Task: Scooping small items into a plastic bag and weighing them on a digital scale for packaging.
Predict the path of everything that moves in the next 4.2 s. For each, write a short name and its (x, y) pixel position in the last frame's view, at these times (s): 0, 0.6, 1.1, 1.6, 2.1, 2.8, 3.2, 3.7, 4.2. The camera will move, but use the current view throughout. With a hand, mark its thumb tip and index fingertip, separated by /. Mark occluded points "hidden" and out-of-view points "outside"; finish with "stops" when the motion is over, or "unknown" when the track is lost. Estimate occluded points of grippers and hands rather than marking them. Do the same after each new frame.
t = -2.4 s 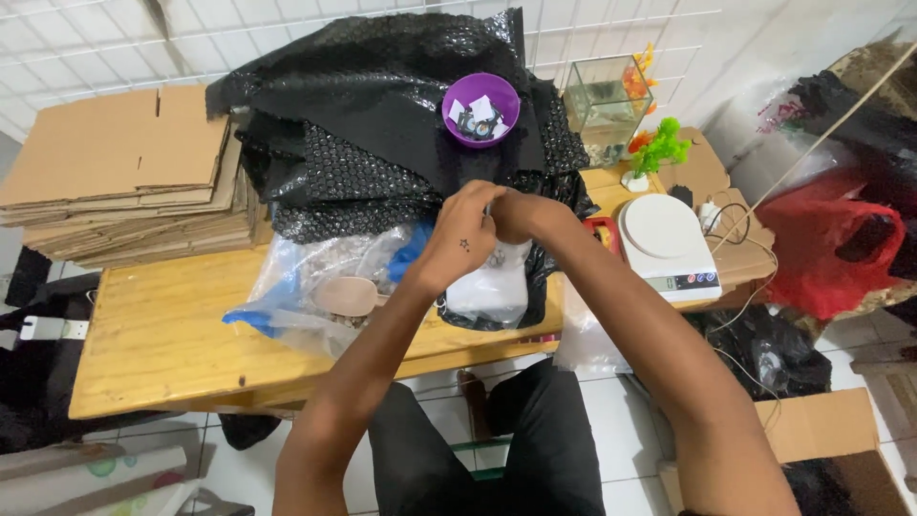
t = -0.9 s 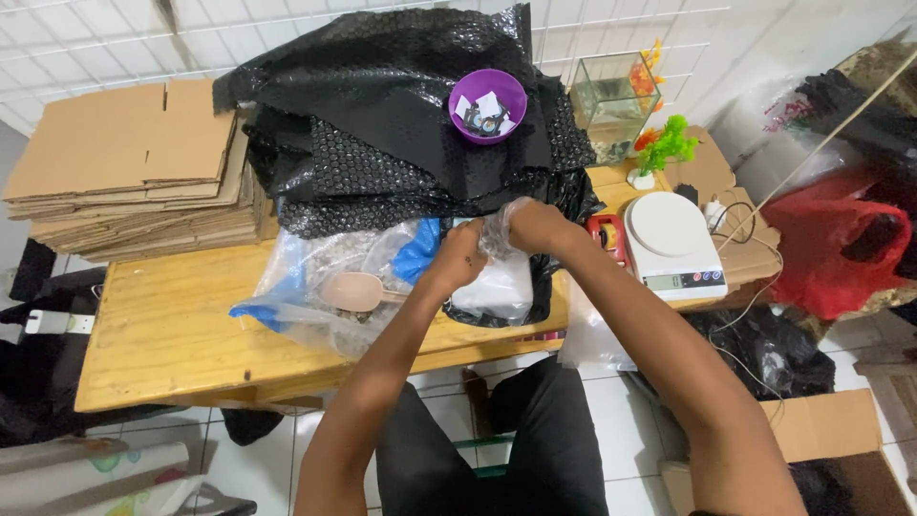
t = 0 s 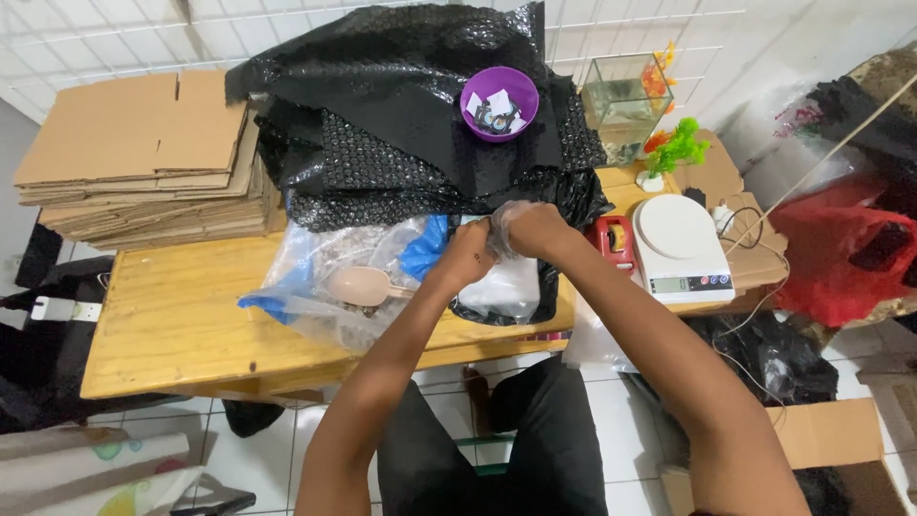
small clear plastic bag of pebbles: (506, 235) (507, 234) (518, 226) (518, 219) (521, 217) (523, 218) (524, 211) (517, 207) (516, 218)
left hand: (492, 253)/(490, 229) (493, 255)/(490, 226) (508, 248)/(501, 186) (514, 236)/(522, 184) (509, 239)/(511, 180) (506, 223)/(510, 196) (496, 217)/(500, 201) (500, 181)/(501, 181) (495, 185)/(497, 193)
right hand: (511, 230)/(520, 237) (513, 237)/(523, 236) (513, 233)/(524, 228) (521, 220)/(525, 222) (523, 213)/(531, 214) (505, 209)/(511, 211) (548, 200)/(537, 191) (567, 165)/(554, 150) (384, 321)/(374, 315)

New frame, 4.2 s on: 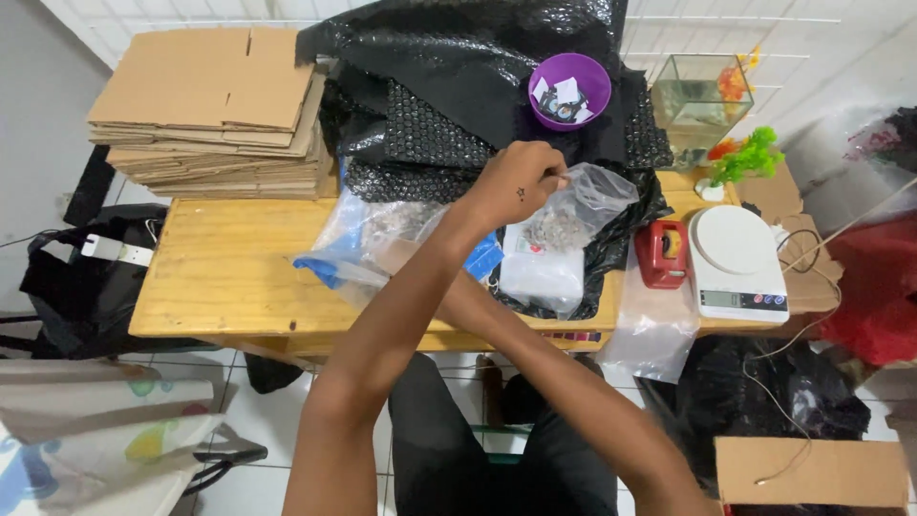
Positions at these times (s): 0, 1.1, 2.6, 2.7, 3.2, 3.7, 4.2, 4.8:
small clear plastic bag of pebbles: (577, 209) (584, 203) (606, 193) (620, 190) (768, 179) (824, 195) (835, 193) (828, 201)
pale pink plastic scoop: (397, 258) (403, 255) hidden hidden (418, 264) stops
left hand: (561, 173)/(561, 182) (565, 177)/(575, 165) (595, 148)/(598, 144) (598, 136)/(607, 136) (786, 106)/(801, 113) (832, 118)/(845, 135) (843, 129)/(864, 136) (868, 144)/(868, 124)
right hand: (425, 298)/(415, 291) (430, 300)/(435, 306) (678, 152)/(649, 164) (696, 150)/(665, 152) (829, 114)/(842, 127) outside/(880, 137) outside/(891, 131) (912, 140)/(876, 131)

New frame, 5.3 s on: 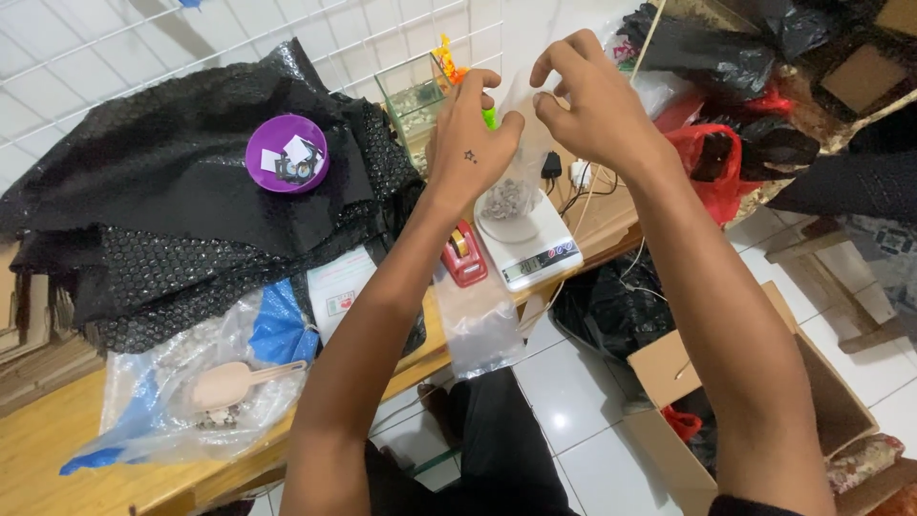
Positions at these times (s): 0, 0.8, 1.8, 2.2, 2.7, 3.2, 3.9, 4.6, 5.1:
small clear plastic bag of pebbles: (517, 169) (516, 169) (522, 188) (524, 187) (519, 190) (515, 194) (513, 202) (512, 201) (525, 178)
left hand: (513, 116)/(500, 86) (506, 124)/(492, 102) (507, 179)/(519, 152) (511, 179)/(515, 156) (500, 179)/(502, 162) (492, 197)/(497, 180) (491, 212)/(496, 190) (493, 213)/(496, 186) (519, 160)/(498, 95)
right hand: (542, 98)/(541, 84) (531, 112)/(530, 108) (534, 181)/(535, 184) (535, 186)/(537, 180) (538, 186)/(545, 192) (535, 196)/(536, 193) (535, 198)/(536, 203) (533, 200)/(535, 204) (523, 115)/(525, 127)

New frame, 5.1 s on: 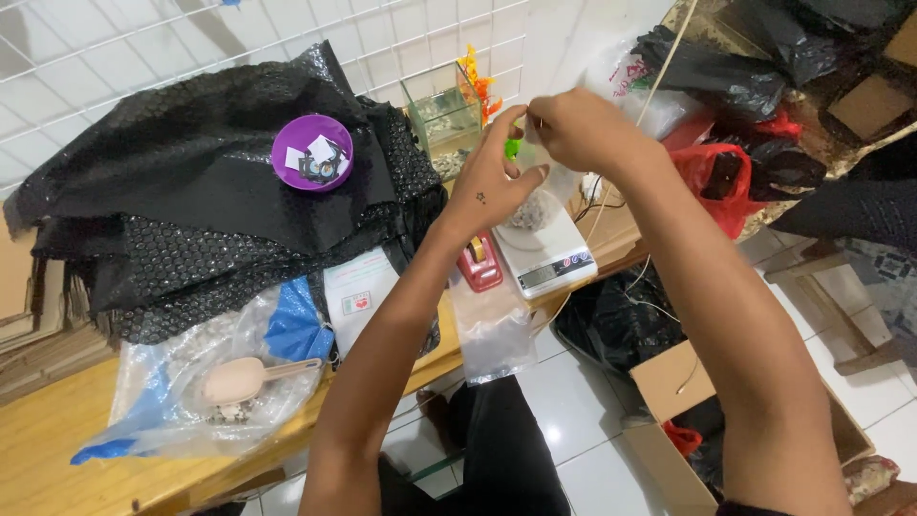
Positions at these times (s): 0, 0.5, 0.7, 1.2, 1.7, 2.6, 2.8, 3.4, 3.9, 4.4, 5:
left hand: (545, 169)/(527, 106) (536, 140)/(523, 108) (528, 135)/(526, 109) (515, 127)/(521, 109) (517, 124)/(535, 111) (541, 114)/(525, 109) (538, 112)/(521, 109) (462, 134)/(453, 129) (237, 242)/(246, 236) (181, 316)/(195, 300) (220, 280)/(222, 266)
right hand: (547, 126)/(547, 137) (571, 137)/(567, 143) (584, 123)/(579, 132) (590, 115)/(587, 125) (586, 100)/(586, 103) (568, 87)/(575, 95) (567, 83)/(573, 89) (497, 100)/(493, 103) (302, 306)/(293, 298) (247, 402)/(248, 401) (265, 296)/(252, 289)

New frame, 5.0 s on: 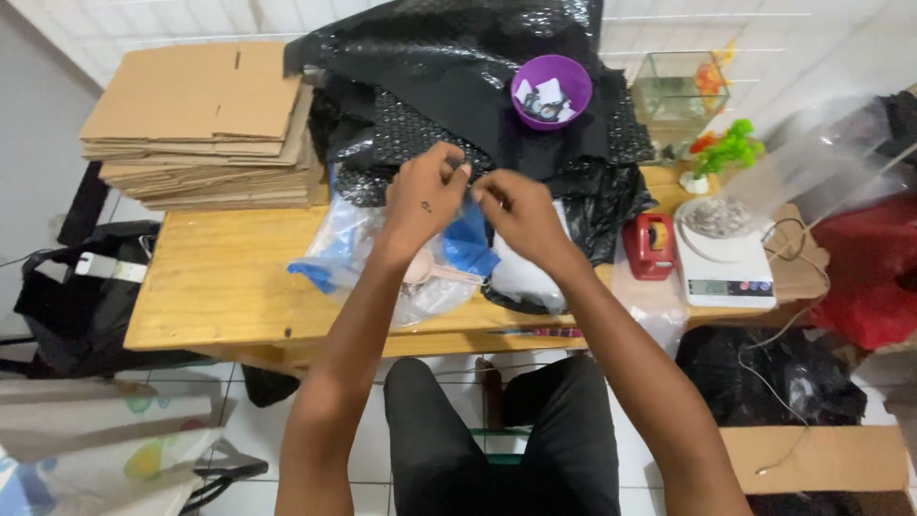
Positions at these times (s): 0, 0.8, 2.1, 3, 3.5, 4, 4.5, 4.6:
small clear plastic bag of pebbles: (771, 179) (771, 179) (784, 190) (722, 173) (569, 209) (548, 210) stops
left hand: (461, 166)/(461, 156) (582, 156)/(571, 152) (798, 172)/(864, 126) (734, 134)/(696, 135) (553, 170)/(552, 170) (527, 166)/(534, 165) (547, 218)/(503, 137) (548, 238)/(515, 172)
right hand: (479, 197)/(472, 186) (592, 198)/(607, 159) (904, 179)/(863, 129) (824, 120)/(818, 118) (637, 176)/(633, 179) (605, 169)/(600, 167) (598, 169)/(595, 155) (594, 176)/(602, 139)

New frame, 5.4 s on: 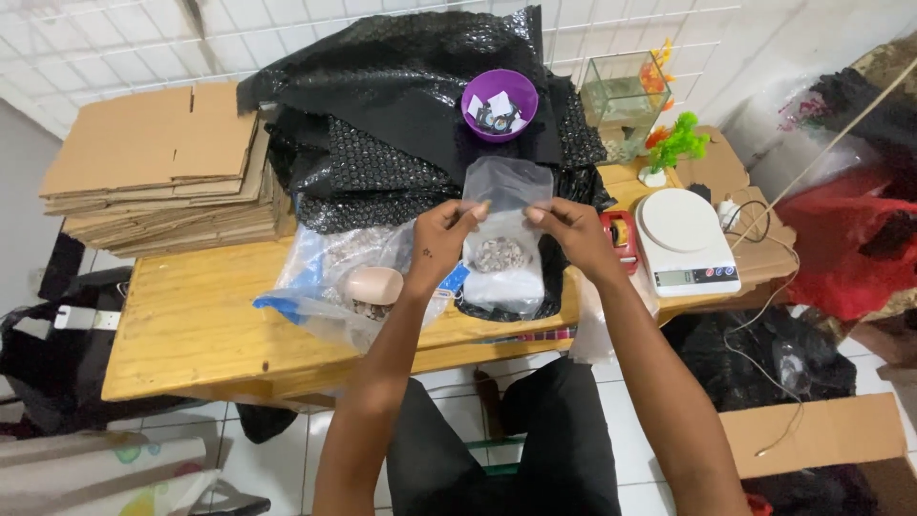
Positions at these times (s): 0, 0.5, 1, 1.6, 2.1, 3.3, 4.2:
small clear plastic bag of pebbles: (504, 218) (508, 213) (507, 208) (503, 206) (503, 209) (502, 229) (503, 239)
left hand: (482, 209)/(484, 205) (484, 207)/(492, 214) (481, 201)/(489, 212) (472, 196)/(482, 206) (471, 193)/(475, 194) (470, 222)/(476, 204) (477, 221)/(482, 212)
right hand: (523, 213)/(520, 214) (532, 206)/(527, 209) (536, 195)/(528, 205) (533, 195)/(526, 211) (543, 187)/(536, 196) (541, 213)/(535, 194) (541, 209)/(540, 204)

